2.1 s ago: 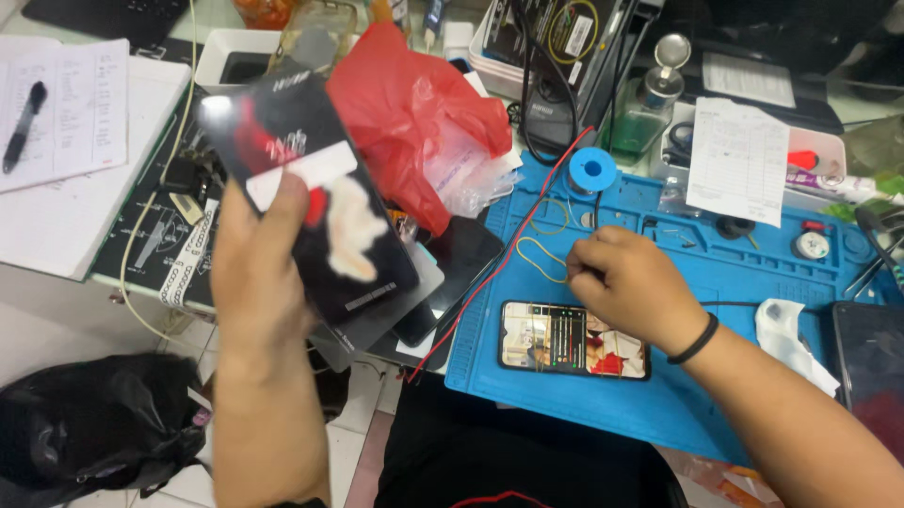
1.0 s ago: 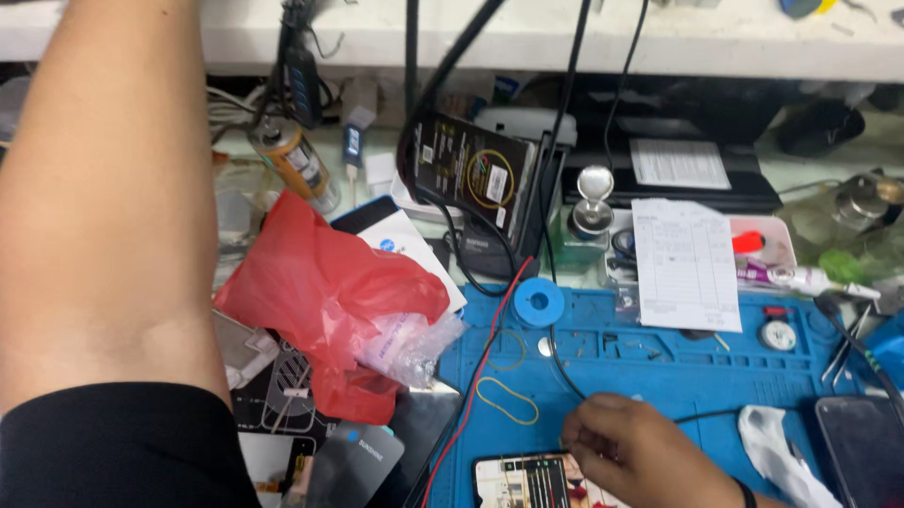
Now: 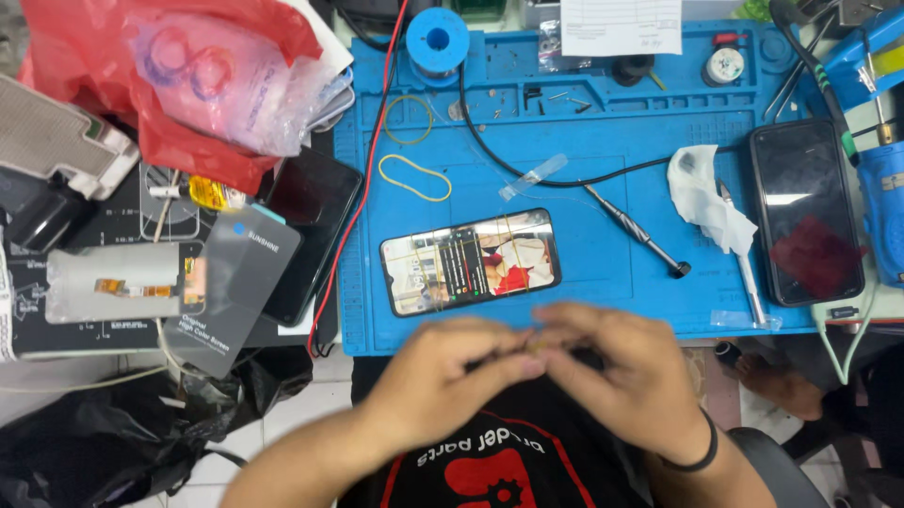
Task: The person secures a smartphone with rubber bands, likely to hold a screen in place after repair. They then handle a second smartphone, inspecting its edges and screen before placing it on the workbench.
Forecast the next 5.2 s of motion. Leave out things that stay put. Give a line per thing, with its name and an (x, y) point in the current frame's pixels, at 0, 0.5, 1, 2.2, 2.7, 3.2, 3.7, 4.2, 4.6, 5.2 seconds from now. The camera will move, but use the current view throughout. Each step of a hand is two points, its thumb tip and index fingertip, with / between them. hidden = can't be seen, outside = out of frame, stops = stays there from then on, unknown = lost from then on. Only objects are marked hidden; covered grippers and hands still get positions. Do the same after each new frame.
dark smartphone wrapped with rubber bands: (470, 262) (470, 262) (470, 262) (484, 298) (408, 281) (335, 245) (466, 259) (350, 267) (356, 261) (363, 213)
yellow rubber band: (534, 343) (531, 390) (552, 415) (511, 284) hidden hidden hidden hidden hidden hidden
yellow rubber band: (408, 120) (408, 120) (408, 120) (408, 120) (408, 120) (408, 120) (408, 120) (408, 120) (441, 184) (496, 292)
left hand: (533, 368)/(529, 357) (510, 399)/(506, 390) (541, 413)/(536, 392) (473, 323)/(469, 290) (457, 301)/(453, 275) (320, 216)/(307, 198) (223, 346)/(402, 285) (373, 310)/(360, 254) (376, 296)/(358, 247) (391, 247)/(368, 200)
right hand: (548, 352)/(548, 305) (574, 393)/(567, 396) (575, 440)/(550, 429) (495, 324)/(500, 284) (471, 313)/(464, 284) (510, 287)/(518, 249) (561, 219)/(551, 169) (446, 153)/(434, 138) (436, 126)/(425, 103) (513, 271)/(517, 263)

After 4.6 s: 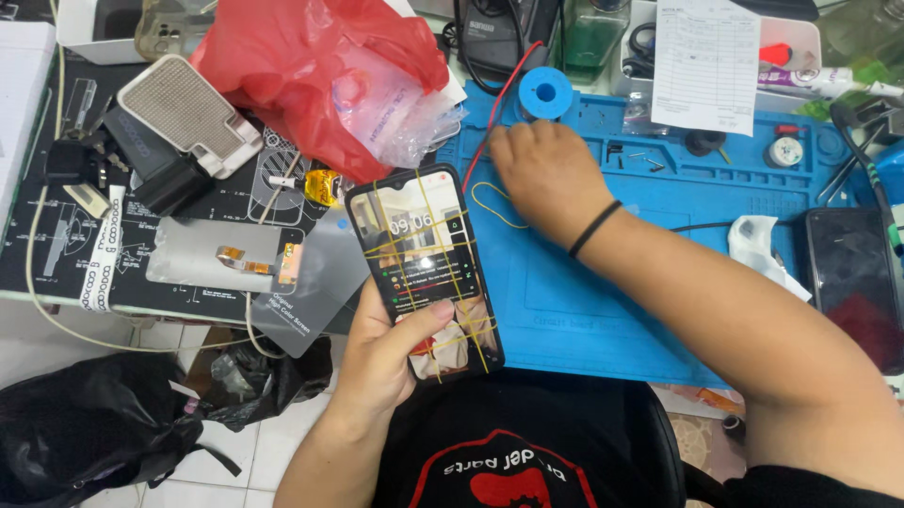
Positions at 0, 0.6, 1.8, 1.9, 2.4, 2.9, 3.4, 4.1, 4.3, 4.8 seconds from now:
dark smartphone wrapped with rubber bands: (425, 274) (448, 230) (486, 276) (487, 278) (489, 265) (495, 265) (440, 239) (448, 263) (446, 259) (449, 255)
yellow rubber band: (531, 214) (574, 319) (578, 298) (568, 294) (577, 289) (587, 283) (559, 334) hidden hidden hidden
left hand: (441, 309)/(430, 261) (472, 264)/(455, 220) (485, 277)/(482, 237) (444, 252)/(473, 230) (441, 266)/(435, 253) (445, 260)/(441, 210) (440, 253)/(414, 206) (455, 279)/(419, 233) (451, 274)/(418, 239) (467, 285)/(421, 232)
right hand: (509, 165)/(504, 144) (573, 305)/(575, 299) (535, 311)/(551, 252) (528, 312)/(540, 250) (543, 286)/(556, 246) (548, 290)/(568, 250) (508, 357)/(527, 302) (509, 347)/(539, 324) (502, 351)/(538, 321) (511, 345)/(543, 309)

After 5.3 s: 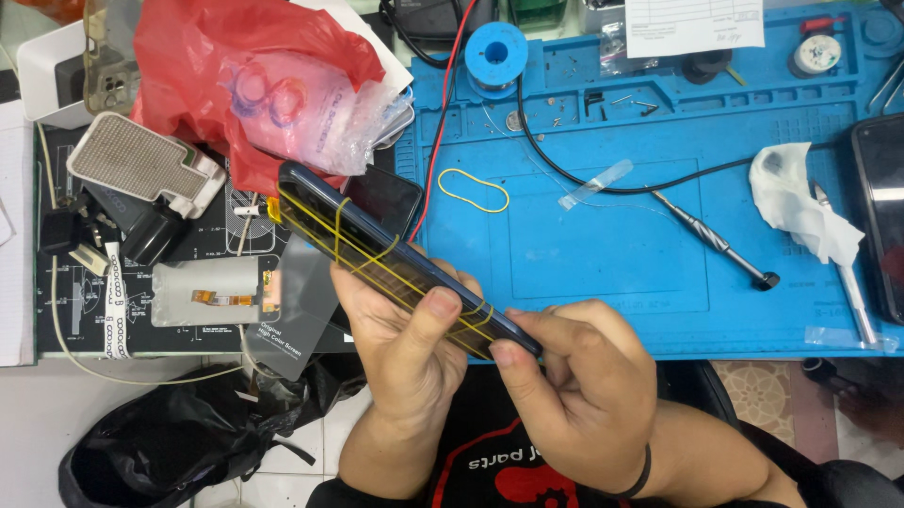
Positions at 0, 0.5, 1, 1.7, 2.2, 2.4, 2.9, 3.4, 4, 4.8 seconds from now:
dark smartphone wrapped with rubber bands: (407, 262) (418, 249) (521, 300) (530, 306) (532, 310) (535, 289) (522, 260) (516, 252) (522, 261) (533, 271)
left hand: (446, 291)/(378, 235) (440, 289)/(378, 225) (548, 347)/(524, 252) (524, 336)/(518, 280) (535, 332)/(517, 287) (525, 333)/(503, 245) (468, 266)/(474, 225) (466, 271)/(472, 241) (471, 307)/(476, 268) (466, 305)/(487, 264)
right hand: (501, 342)/(519, 315) (520, 311)/(529, 292) (520, 331)/(542, 291) (551, 332)/(571, 263) (558, 322)/(577, 264) (566, 291)/(581, 244) (549, 274)/(559, 233) (568, 267)/(560, 240) (582, 283)/(572, 267) (604, 294)/(585, 273)

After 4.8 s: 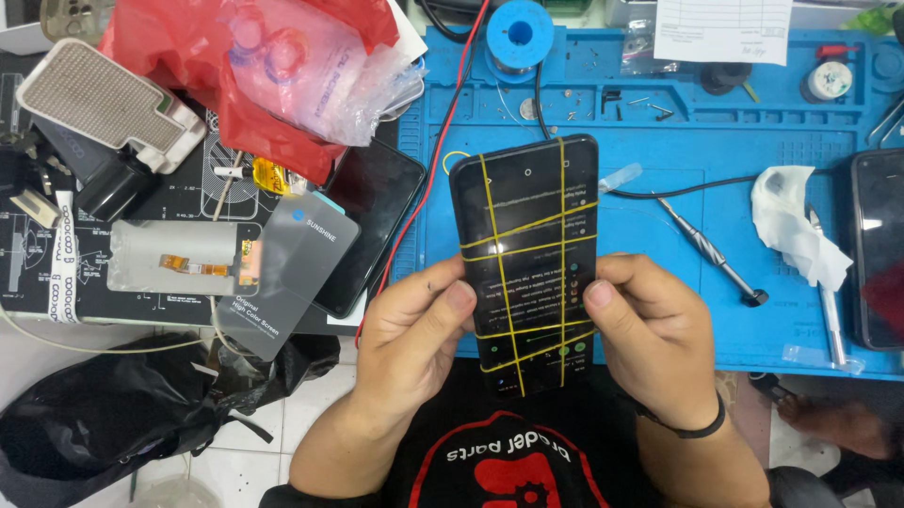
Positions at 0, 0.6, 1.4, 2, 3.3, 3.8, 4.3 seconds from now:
dark smartphone wrapped with rubber bands: (530, 265) (536, 252) (515, 270) (550, 330) (570, 286) (532, 237) (502, 242)
yellow rubber band: hidden hidden hidden hidden hidden (683, 256) (557, 227)
left hand: (458, 294)/(483, 254) (522, 340)/(507, 230) (473, 289)/(460, 232) (500, 337)/(504, 285) (541, 357)/(598, 294) (533, 301)/(530, 213) (481, 323)/(489, 214)
right hand: (597, 294)/(580, 272) (592, 254)/(561, 247) (569, 277)/(548, 262) (564, 354)/(598, 305) (623, 199)/(625, 168) (693, 248)/(714, 160) (582, 253)/(576, 162)

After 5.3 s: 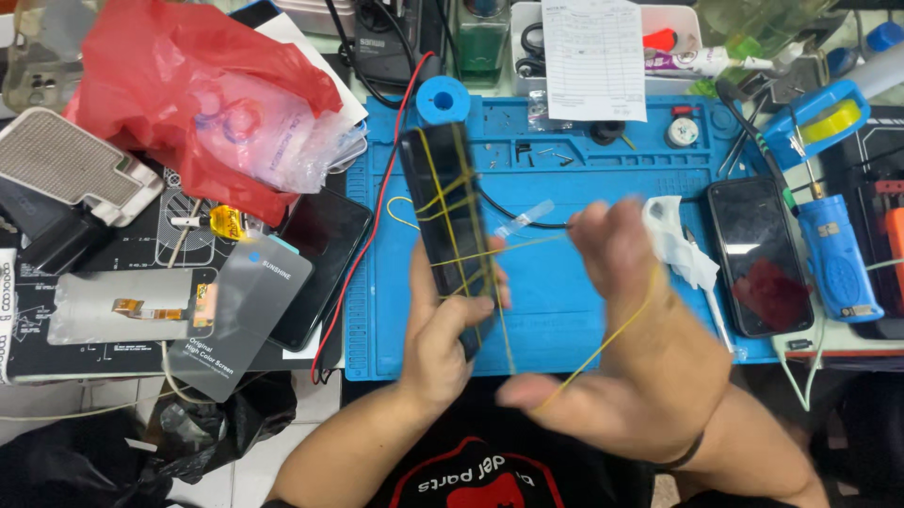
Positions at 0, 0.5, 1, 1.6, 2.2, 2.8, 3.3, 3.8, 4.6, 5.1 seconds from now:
dark smartphone wrapped with rubber bands: (452, 237) (541, 288) (550, 340) (540, 333) (514, 270) (482, 269) (523, 299) (529, 315) (500, 263) (496, 263)
yellow rubber band: (572, 303) (650, 266) (581, 344) (568, 338) (507, 269) (484, 267) (533, 300) (537, 316) (497, 277) (496, 257)
left hand: (480, 303)/(464, 220) (487, 313)/(551, 288) (501, 361)/(550, 344) (468, 371)/(524, 317) (468, 282)/(484, 253) (440, 234)/(464, 229) (533, 290)/(510, 220) (532, 360)/(527, 270) (526, 329)/(476, 192) (510, 284)/(450, 222)
right hand: (503, 390)/(570, 240) (621, 304)/(606, 222) (583, 332)/(580, 313) (601, 300)/(586, 287) (564, 280)/(569, 242) (525, 278)/(535, 267) (550, 302)/(527, 252) (565, 290)/(558, 272) (557, 296)/(557, 254) (545, 273)/(547, 223)

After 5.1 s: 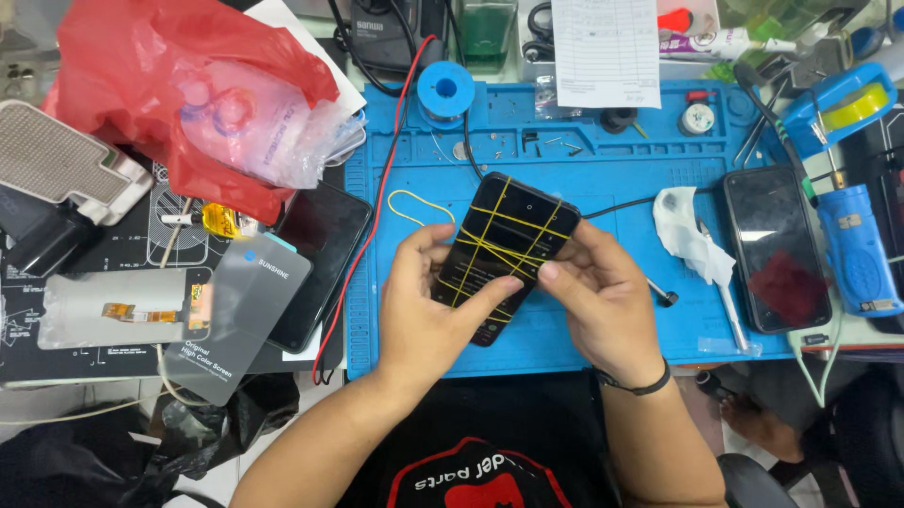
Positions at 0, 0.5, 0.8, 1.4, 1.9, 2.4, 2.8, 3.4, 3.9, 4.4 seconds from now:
dark smartphone wrapped with rubber bands: (501, 258) (506, 261) (502, 243) (501, 233) (444, 225) (421, 247) (429, 246) (462, 191) (460, 183) (464, 173)
yellow rubber band: (501, 251) (508, 246) (503, 229) (501, 202) (424, 191) (387, 223) (396, 223) (456, 159) (457, 145) (460, 144)
left hand: (516, 280)/(453, 216) (516, 292)/(458, 204) (473, 256)/(453, 214) (500, 292)/(463, 213) (484, 297)/(431, 206) (457, 293)/(407, 234) (443, 282)/(408, 236) (471, 303)/(430, 246) (449, 294)/(424, 263) (463, 308)/(423, 251)
right hand: (552, 268)/(554, 216) (568, 234)/(564, 200) (550, 250)/(542, 219) (558, 250)/(545, 205) (516, 352)/(518, 311) (502, 330)/(533, 305) (503, 337)/(523, 295) (544, 277)/(551, 252) (515, 280)/(539, 255) (522, 277)/(542, 250)

